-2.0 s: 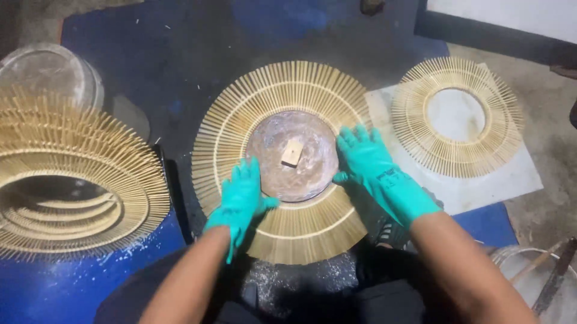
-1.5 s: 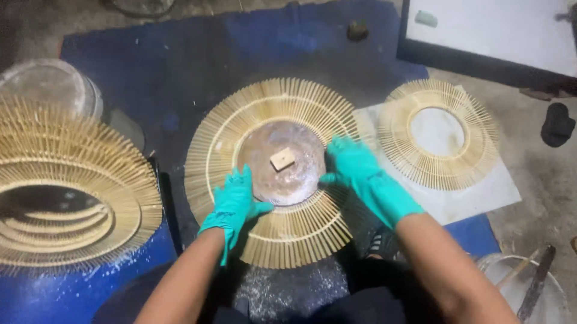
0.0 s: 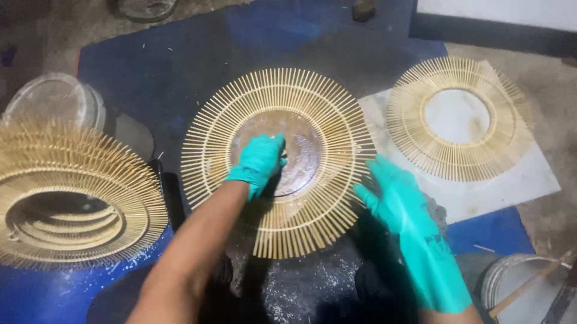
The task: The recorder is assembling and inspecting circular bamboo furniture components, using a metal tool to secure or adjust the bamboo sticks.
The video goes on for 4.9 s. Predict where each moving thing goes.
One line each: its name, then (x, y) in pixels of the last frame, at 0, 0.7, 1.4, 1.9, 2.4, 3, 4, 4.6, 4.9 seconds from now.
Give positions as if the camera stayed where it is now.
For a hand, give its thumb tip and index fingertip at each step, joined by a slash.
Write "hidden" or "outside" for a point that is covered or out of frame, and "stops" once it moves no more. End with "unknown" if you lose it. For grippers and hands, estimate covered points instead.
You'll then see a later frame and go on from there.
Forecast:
round bamboo sunburst frame with wooden center disc: (276, 154) (267, 126) (295, 127) (298, 155) (296, 159) (288, 139) (289, 149) stops
long dark metal cutting tool: (563, 302) (563, 302) (563, 302) (563, 302) (563, 302) outside (487, 227) (205, 266) (323, 188)
thin flat bamboo stick: (530, 283) (530, 283) (530, 283) (530, 283) (530, 283) (530, 283) hidden (322, 186) (309, 179)
left hand: (284, 160)/(279, 145) (268, 132)/(263, 112) (167, 124)/(183, 118) (198, 160)/(212, 158) (203, 172)/(200, 171) (307, 181)/(289, 141) (317, 174)/(313, 153) (280, 164)/(292, 156) (294, 173)/(303, 163)
right hand: (362, 194)/(372, 165) (417, 157)/(420, 141) (392, 145)/(384, 143) (392, 140)/(392, 148) (390, 144)/(394, 146) (530, 304)/(543, 307) (449, 206)/(455, 203) (366, 191)/(360, 181) (338, 188)/(338, 173)

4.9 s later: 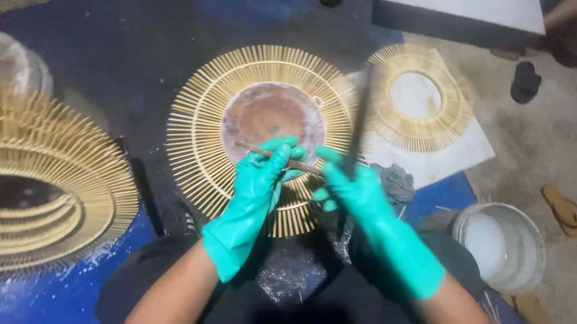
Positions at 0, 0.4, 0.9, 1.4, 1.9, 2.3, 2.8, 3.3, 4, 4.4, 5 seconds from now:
long dark metal cutting tool: (354, 148) (397, 135) (392, 150) (397, 194) (363, 234) (375, 226) (351, 229) (360, 221) (352, 226) (411, 171) (364, 223)
thin flat bamboo stick: (288, 163) (381, 162) (378, 173) (369, 201) (337, 231) (347, 215) (328, 228) (333, 220) (331, 228) (389, 183) (350, 227)
left hand: (286, 154)/(292, 144) (286, 172)/(257, 138) (289, 177)/(259, 137) (293, 170)/(265, 129) (295, 169)/(266, 128) (291, 175)/(269, 131) (299, 162)/(265, 128) (287, 170)/(262, 133) stops
right hand: (329, 165)/(324, 152) (380, 155)/(381, 156) (380, 163)/(384, 166) (388, 192)/(384, 187) (362, 221)/(362, 205) (365, 208)/(365, 194) (352, 225)/(348, 215) (358, 212)/(354, 202) (352, 225)/(346, 221) (388, 170)/(400, 166) (367, 221)/(369, 209)

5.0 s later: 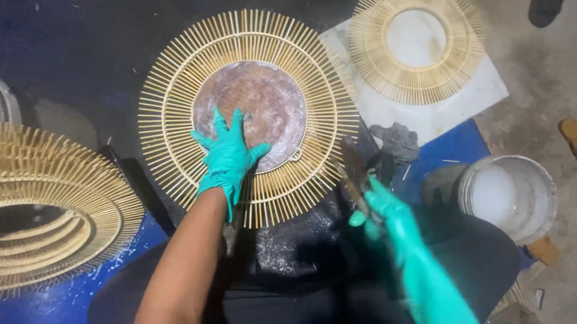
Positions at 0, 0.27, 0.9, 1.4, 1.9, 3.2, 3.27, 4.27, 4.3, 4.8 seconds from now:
round bamboo sunburst frame with wooden center disc: (250, 117) (251, 120) (252, 117) (255, 120) (251, 117) (258, 109) (258, 109) (257, 107) (255, 106) (261, 106)
long dark metal cutting tool: (365, 200) (366, 212) (355, 211) (360, 203) (348, 219) (389, 110) (388, 110) (363, 217) (362, 218) (368, 204)
thin flat bamboo stick: (357, 193) (352, 201) (337, 203) (344, 198) (330, 212) (385, 124) (388, 126) (349, 200) (349, 195) (357, 186)
right hand: (370, 195)/(371, 179) (365, 199)/(361, 185) (357, 200)/(349, 196) (361, 193)/(356, 185) (350, 207)/(344, 201) (373, 118)/(385, 122) (374, 119)/(385, 122) (358, 202)/(358, 186) (360, 199)/(358, 185) (366, 185)/(378, 173)

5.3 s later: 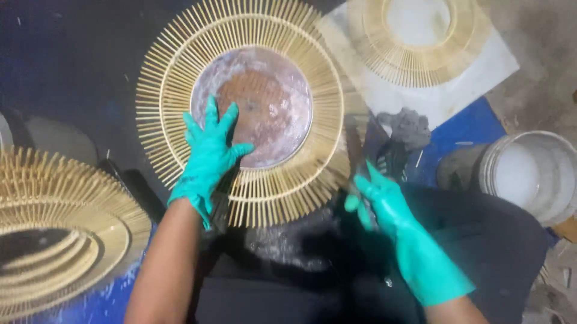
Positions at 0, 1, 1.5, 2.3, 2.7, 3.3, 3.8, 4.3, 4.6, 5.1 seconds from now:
long dark metal cutting tool: (365, 193) (424, 131) (388, 93) (383, 100) (384, 107) (389, 98) (397, 95) (387, 97) (392, 96) (399, 150)
thin flat bamboo stick: (352, 189) (398, 135) (387, 111) (381, 118) (386, 126) (391, 115) (396, 111) (393, 113) (392, 114) (379, 146)
left hand: (251, 156)/(234, 115) (256, 156)/(237, 121) (263, 157)/(233, 119) (261, 154)/(225, 115) (250, 159)/(225, 115) (261, 151)/(226, 110) (252, 154)/(225, 118) (257, 153)/(223, 111) (251, 156)/(224, 115) (256, 153)/(217, 113)
right hand: (365, 182)/(371, 163) (399, 128)/(402, 125) (372, 107)/(383, 108) (371, 112)/(378, 116) (375, 116)/(380, 122) (376, 109)/(383, 114) (381, 103)/(389, 110) (376, 109)/(384, 113) (378, 109)/(385, 115) (387, 144)/(384, 138)

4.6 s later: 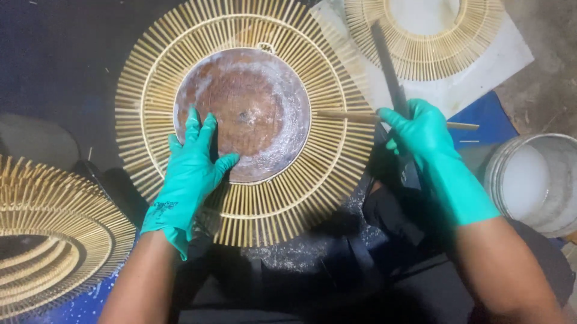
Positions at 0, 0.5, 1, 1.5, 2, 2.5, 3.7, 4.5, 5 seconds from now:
long dark metal cutting tool: (398, 99) (403, 163) (369, 220) (363, 214) (358, 226) (419, 149) (454, 177) (451, 178) (392, 117)
thin flat bamboo stick: (397, 120) (381, 157) (357, 209) (342, 206) (338, 217) (398, 156) (373, 156) (365, 168) (376, 139)
right hand: (381, 114)/(389, 120) (390, 157)/(387, 148) (369, 205)/(371, 181) (361, 202)/(363, 179) (360, 208)/(359, 192) (391, 151)/(402, 135) (388, 156)/(384, 149) (362, 165)/(360, 160) (363, 134)/(366, 127)

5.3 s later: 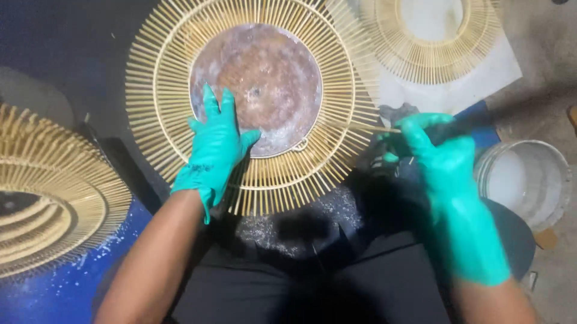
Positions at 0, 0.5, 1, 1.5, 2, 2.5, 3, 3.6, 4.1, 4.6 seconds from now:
round bamboo sunburst frame with wooden center disc: (255, 91) (255, 103) (248, 97) (249, 95) (239, 97) (246, 101) (242, 97) (243, 88) (244, 92) (251, 98)
long dark metal cutting tool: (460, 128) (461, 163) (429, 106) (395, 117) (408, 150) (426, 151) (422, 143) (437, 146) (432, 100) (407, 104)
thin flat bamboo stick: (388, 131) (383, 157) (407, 128) (393, 139) (353, 150) (357, 151) (353, 136) (363, 134) (390, 117) (392, 120)
left hand: (261, 141)/(224, 91) (258, 141)/(225, 92) (263, 131)/(217, 86) (260, 132)/(217, 84) (259, 130)/(213, 87) (254, 132)/(224, 90) (255, 131)/(222, 85) (258, 129)/(225, 86) (259, 127)/(229, 93) (254, 135)/(234, 90)
right hand: (395, 133)/(396, 132) (375, 152)/(375, 144) (388, 117)/(395, 123) (370, 128)/(374, 129) (347, 149)/(347, 145) (361, 142)/(362, 139) (364, 131)/(363, 129) (360, 133)/(358, 129) (384, 113)/(386, 117) (383, 111)/(387, 117)

